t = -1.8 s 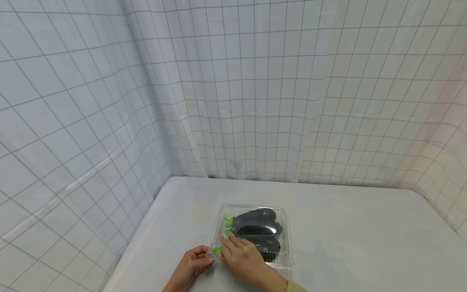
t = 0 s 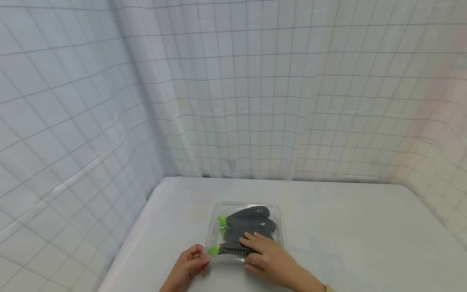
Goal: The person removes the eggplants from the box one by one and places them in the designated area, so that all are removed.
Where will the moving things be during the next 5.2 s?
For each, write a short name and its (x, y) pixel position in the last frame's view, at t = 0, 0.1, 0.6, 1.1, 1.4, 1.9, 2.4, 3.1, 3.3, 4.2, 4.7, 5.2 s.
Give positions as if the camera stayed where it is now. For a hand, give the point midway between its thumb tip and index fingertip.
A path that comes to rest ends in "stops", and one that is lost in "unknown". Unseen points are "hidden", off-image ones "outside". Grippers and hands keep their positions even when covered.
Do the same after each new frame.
left hand: (201, 255) (201, 255) (200, 254) (200, 254) (204, 257) (213, 258) (228, 259) (243, 260) stops
right hand: (237, 265) (244, 264) (255, 265) (260, 265) (261, 265) (261, 265) (261, 264) (270, 264) (273, 266) (273, 264) stops

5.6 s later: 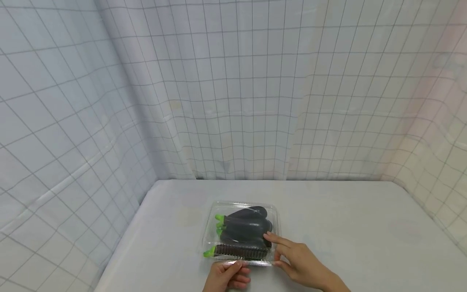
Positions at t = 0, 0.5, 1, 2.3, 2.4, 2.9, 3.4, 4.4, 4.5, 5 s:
left hand: (238, 263) (238, 264) (239, 263) (239, 264) (240, 264) (240, 265) (239, 266) (204, 259) stops
right hand: (267, 262) (268, 264) (267, 263) (267, 260) (267, 260) (268, 255) (268, 258) (268, 254) (268, 253) (267, 250)

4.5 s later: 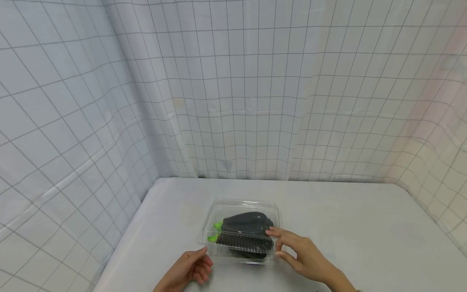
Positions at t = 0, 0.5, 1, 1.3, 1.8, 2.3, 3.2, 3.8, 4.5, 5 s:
clear plastic clamshell box: (242, 230) (243, 231) (243, 230) (244, 228) (245, 219) (246, 216) (246, 217) stops
right hand: (269, 253) (268, 250) (271, 219) (276, 204) (271, 195) (268, 190) (267, 195) (269, 200) (256, 195) (233, 231)

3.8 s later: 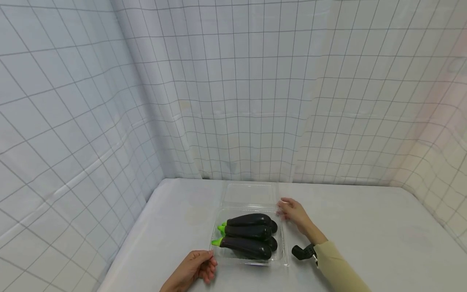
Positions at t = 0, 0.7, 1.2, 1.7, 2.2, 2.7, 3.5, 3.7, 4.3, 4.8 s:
dark purple eggplant with green stem: (244, 246) (244, 246) (244, 246) (244, 245) (246, 247) (245, 243) (243, 237) (243, 236) (246, 227) (253, 220)
right hand: (273, 201) (260, 196) (237, 232) (235, 242) (238, 247) (237, 244) (236, 239) (236, 237) (237, 228) (244, 220)

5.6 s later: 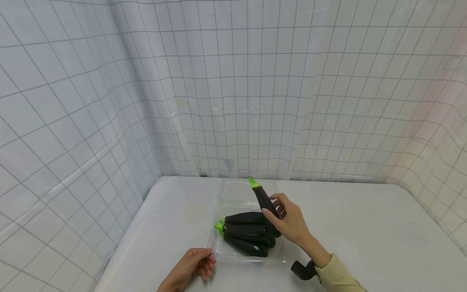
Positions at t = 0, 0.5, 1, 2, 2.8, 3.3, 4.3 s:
dark purple eggplant with green stem: (267, 206) (278, 201) (288, 197) (297, 194) (296, 198) stops
right hand: (259, 205) (270, 198) (281, 193) (290, 190) (288, 193) stops

